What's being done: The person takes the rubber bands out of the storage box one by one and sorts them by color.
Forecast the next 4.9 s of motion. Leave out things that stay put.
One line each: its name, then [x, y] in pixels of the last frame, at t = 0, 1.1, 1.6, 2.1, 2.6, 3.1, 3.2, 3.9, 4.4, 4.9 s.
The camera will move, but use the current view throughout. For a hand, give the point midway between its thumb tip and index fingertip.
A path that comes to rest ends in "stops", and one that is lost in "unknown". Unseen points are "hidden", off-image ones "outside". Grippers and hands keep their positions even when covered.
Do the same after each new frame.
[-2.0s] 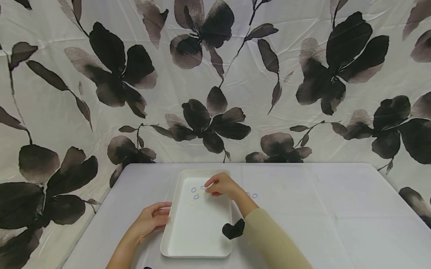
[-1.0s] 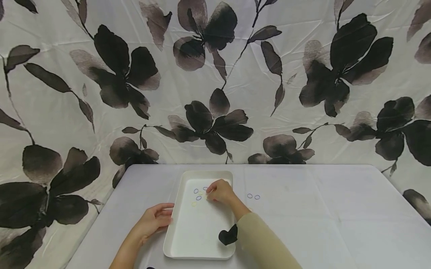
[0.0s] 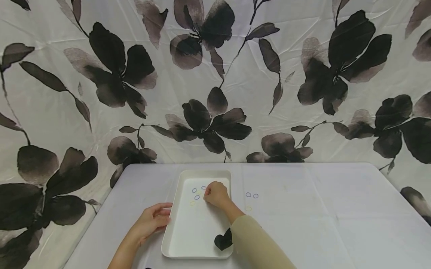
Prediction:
yellow rubber band: [205, 199] [206, 199] [207, 198] [211, 198] [217, 197] [225, 194] [226, 193] [233, 193] [241, 194] [248, 198]
right hand: [200, 196] [200, 196] [201, 195] [205, 194] [211, 194] [218, 191] [220, 191] [227, 190] [235, 191] [243, 195]

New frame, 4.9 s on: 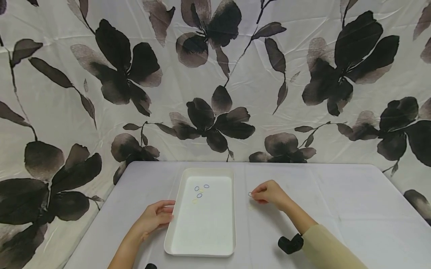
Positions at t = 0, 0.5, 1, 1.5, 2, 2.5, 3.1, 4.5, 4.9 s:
yellow rubber band: [251, 197] [258, 202] [260, 206] stops
right hand: [245, 195] [251, 199] [253, 204] [253, 204] [253, 203] [251, 196] [245, 189] [223, 184] [216, 185]

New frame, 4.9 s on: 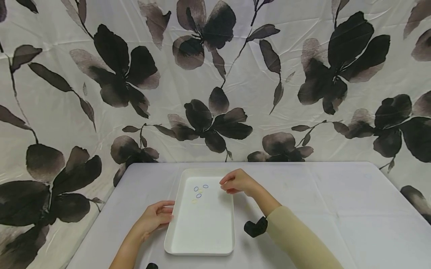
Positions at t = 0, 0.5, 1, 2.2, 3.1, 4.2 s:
right hand: [215, 185] [208, 187] [203, 190] [193, 199] [189, 199] [192, 202]

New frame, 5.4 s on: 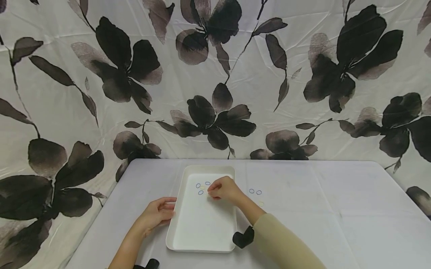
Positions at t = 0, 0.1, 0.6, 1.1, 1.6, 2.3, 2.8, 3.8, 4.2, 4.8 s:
yellow rubber band: [208, 194] [209, 194] [212, 194] [216, 193] [222, 190] [234, 188] [240, 187] [250, 188] [254, 189] [259, 191]
right hand: [203, 192] [204, 192] [207, 191] [210, 189] [216, 187] [228, 185] [234, 184] [244, 185] [248, 186] [252, 189]

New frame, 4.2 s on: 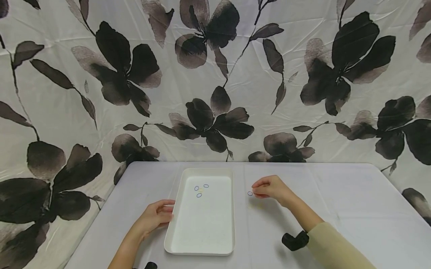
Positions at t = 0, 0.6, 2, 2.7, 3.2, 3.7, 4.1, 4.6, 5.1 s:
yellow rubber band: [253, 191] [257, 193] [267, 204] [266, 207] stops
right hand: [246, 188] [251, 190] [260, 202] [259, 204] [260, 204] [261, 196] [255, 188] [250, 179] [240, 175]

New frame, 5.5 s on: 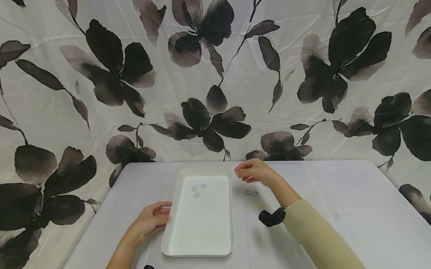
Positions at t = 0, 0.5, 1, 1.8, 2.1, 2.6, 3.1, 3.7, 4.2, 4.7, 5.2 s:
blue rubber band: [203, 186] [203, 186] [203, 186] [203, 186] [203, 186] [203, 187] [203, 187] [203, 188] [206, 187] [209, 187] [215, 186]
right hand: [230, 172] [216, 174] [202, 181] [199, 184] [198, 184] [198, 187] [199, 186] [198, 186] [200, 185] [203, 184] [209, 183]

